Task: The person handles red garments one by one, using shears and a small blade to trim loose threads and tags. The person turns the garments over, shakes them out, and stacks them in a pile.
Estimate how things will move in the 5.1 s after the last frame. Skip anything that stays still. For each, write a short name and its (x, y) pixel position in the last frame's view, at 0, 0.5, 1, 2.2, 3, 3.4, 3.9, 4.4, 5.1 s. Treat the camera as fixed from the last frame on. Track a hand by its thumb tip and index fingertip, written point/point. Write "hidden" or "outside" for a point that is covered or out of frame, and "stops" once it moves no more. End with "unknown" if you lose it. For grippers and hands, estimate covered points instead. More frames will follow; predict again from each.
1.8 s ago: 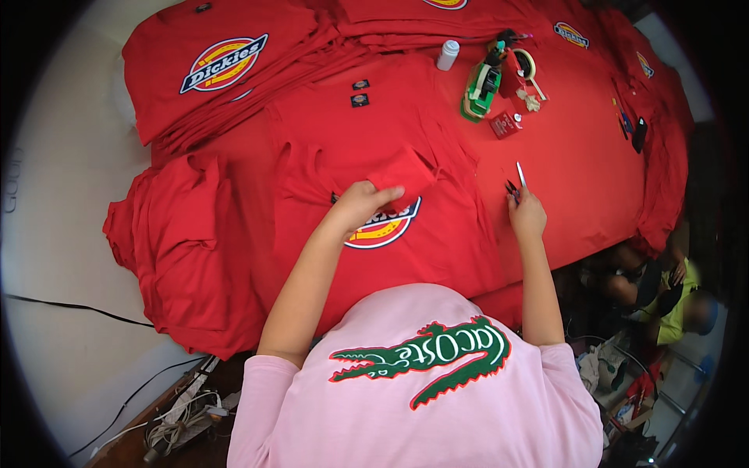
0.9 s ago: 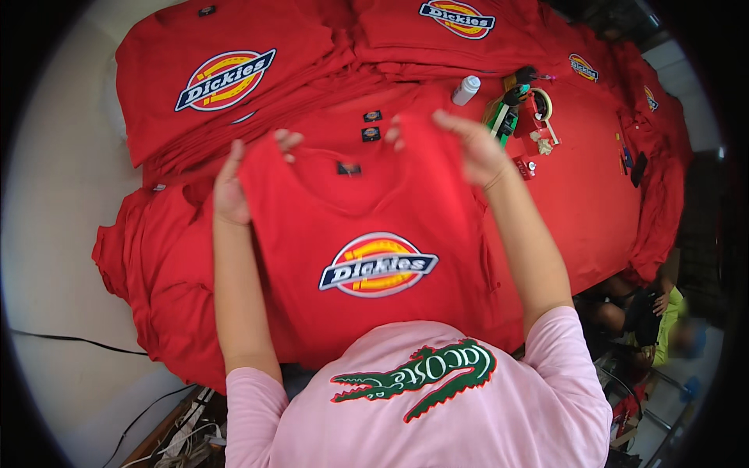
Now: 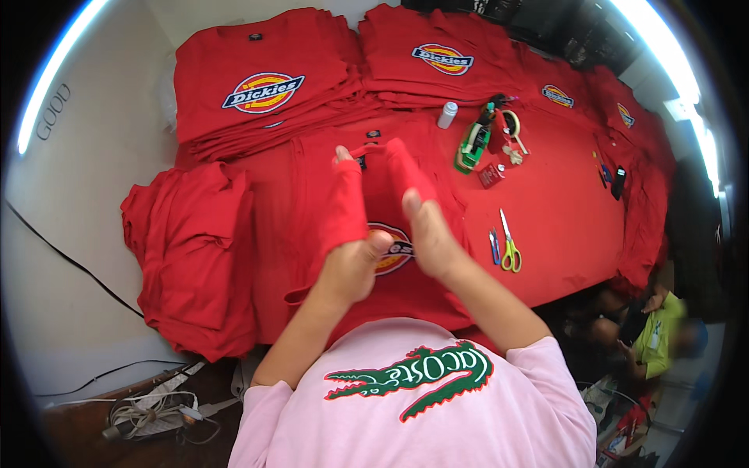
red Dickies tank top: (380, 240) (405, 304) (412, 348) (388, 255) (392, 264) (453, 237) (406, 343) (273, 101) (254, 79)
left hand: (366, 228)/(372, 212) (423, 334)/(440, 329) (423, 394)/(424, 286) (292, 268)/(293, 262) (282, 286)/(280, 270) (121, 245)/(125, 219) (56, 303)/(45, 255) (132, 91)/(135, 85) (180, 130)/(178, 117)
right hand: (426, 186)/(397, 165) (450, 353)/(409, 266) (449, 378)/(416, 285) (467, 243)/(469, 235) (493, 265)/(498, 262) (619, 184)/(615, 135) (659, 145)/(652, 119) outside (359, 67)/(350, 67)

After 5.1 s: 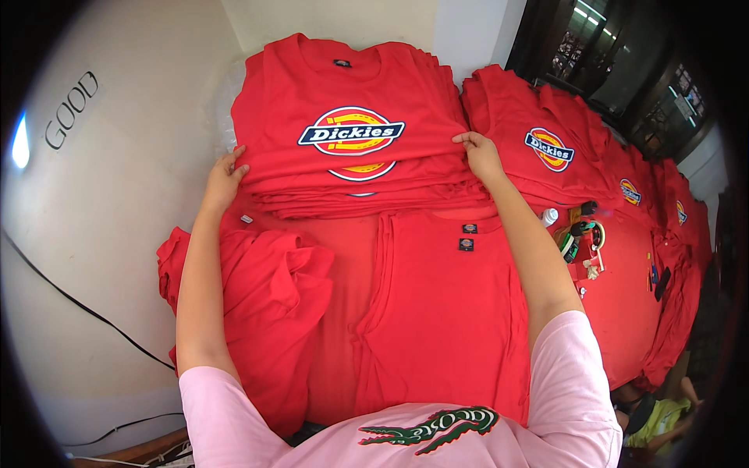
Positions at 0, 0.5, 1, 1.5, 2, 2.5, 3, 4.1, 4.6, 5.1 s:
red Dickies tank top: (442, 322) (442, 322) (442, 322) (442, 322) (442, 322) (441, 330) (419, 381) (431, 401) (430, 397) (427, 393)
left hand: (245, 163)/(243, 144) (283, 130)/(287, 104) (321, 90)/(304, 70) (324, 181)/(311, 157) (379, 335)/(369, 313) (363, 332)/(350, 333) (350, 429)/(338, 425) (360, 420)/(371, 414) (356, 422)/(354, 415) (376, 404)/(375, 399)
right hand: (469, 140)/(459, 137) (426, 130)/(416, 110) (382, 81)/(395, 71) (496, 201)/(495, 185) (524, 329)/(534, 319) (551, 353)/(556, 353) (533, 396)/(536, 392) (517, 408)/(513, 404) (534, 399)/(534, 393) (512, 399)/(515, 401)

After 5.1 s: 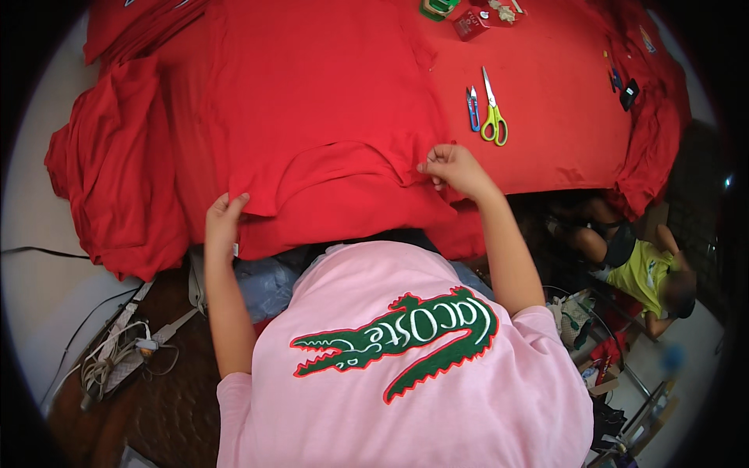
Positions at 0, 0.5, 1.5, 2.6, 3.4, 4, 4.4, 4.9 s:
red Dickies tank top: (342, 187) (331, 120) (333, 112) (321, 88) (319, 77) (333, 118) (333, 96) (344, 101)
small blue thread snips: (473, 109) (473, 109) (473, 109) (287, 104) (274, 105) (441, 57) (435, 64) (426, 91)
left hand: (243, 193)/(244, 189) (183, 64)/(179, 57) (226, 108)/(220, 96) (263, 120)/(254, 95) (261, 125)/(258, 91) (193, 141)/(183, 121) (319, 117)/(331, 87) (371, 131)/(370, 121)
right hand: (423, 161)/(430, 164) (461, 8)/outside (420, 116)/(429, 103) (283, 113)/(292, 114) (271, 115)/(280, 114) (428, 60)/(427, 68) (425, 74)/(432, 65) (410, 95)/(417, 82)

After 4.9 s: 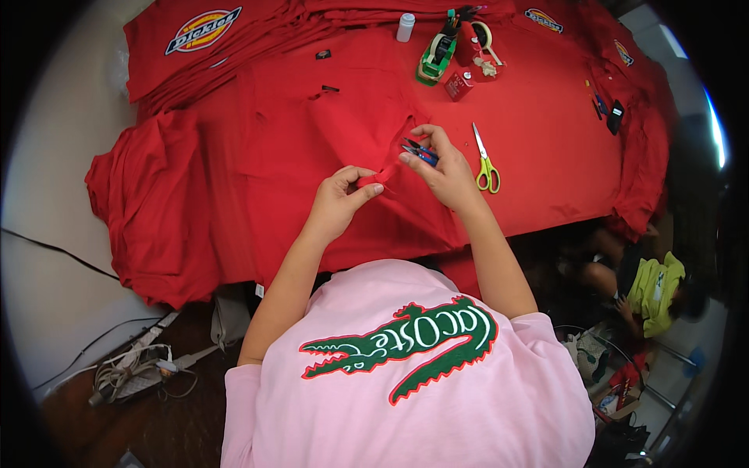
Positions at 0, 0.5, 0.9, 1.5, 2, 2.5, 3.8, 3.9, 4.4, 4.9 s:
red Dickies tank top: (357, 164) (357, 166) (357, 165) (364, 163) (361, 165) (362, 165) (357, 175) (350, 186) (339, 131) (335, 141)
small blue thread snips: (420, 152) (406, 192) (413, 198) (423, 205) (420, 205) (434, 200) (457, 159) (452, 164) (514, 20) (443, 173)
left hand: (379, 188)/(378, 180) (381, 196)/(382, 182) (384, 200)/(386, 187) (385, 197)/(384, 182) (380, 202)/(382, 187) (380, 198)/(383, 186) (265, 189)/(251, 176) (253, 212)/(242, 207) (157, 114)/(156, 103) (235, 241)/(235, 229)
right hand: (408, 157)/(414, 145) (396, 195)/(398, 178) (399, 197)/(398, 184) (396, 201)/(403, 186) (393, 204)/(398, 191) (404, 196)/(410, 191) (438, 167)/(448, 159) (441, 177)/(451, 177) (492, 24)/(491, 32) (467, 183)/(470, 180)

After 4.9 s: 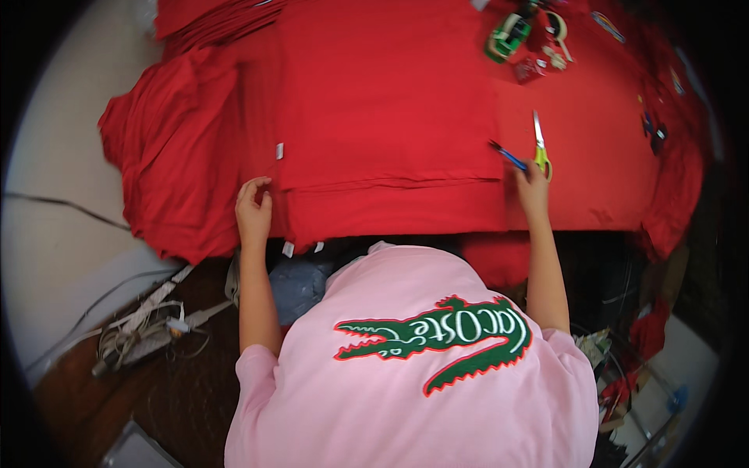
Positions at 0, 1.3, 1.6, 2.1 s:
red Dickies tank top: (389, 99) (385, 95) (371, 82) (369, 79)
yellow-handled scissors: (541, 150) (538, 141) (380, 147) (354, 155)
left hand: (266, 194)/(267, 181) (333, 168)/(304, 157) (324, 161)/(283, 142) (329, 166)/(264, 139)
right hand: (518, 168)/(520, 165) (523, 155)/(517, 152) (406, 170)/(409, 153) (393, 172)/(387, 147)

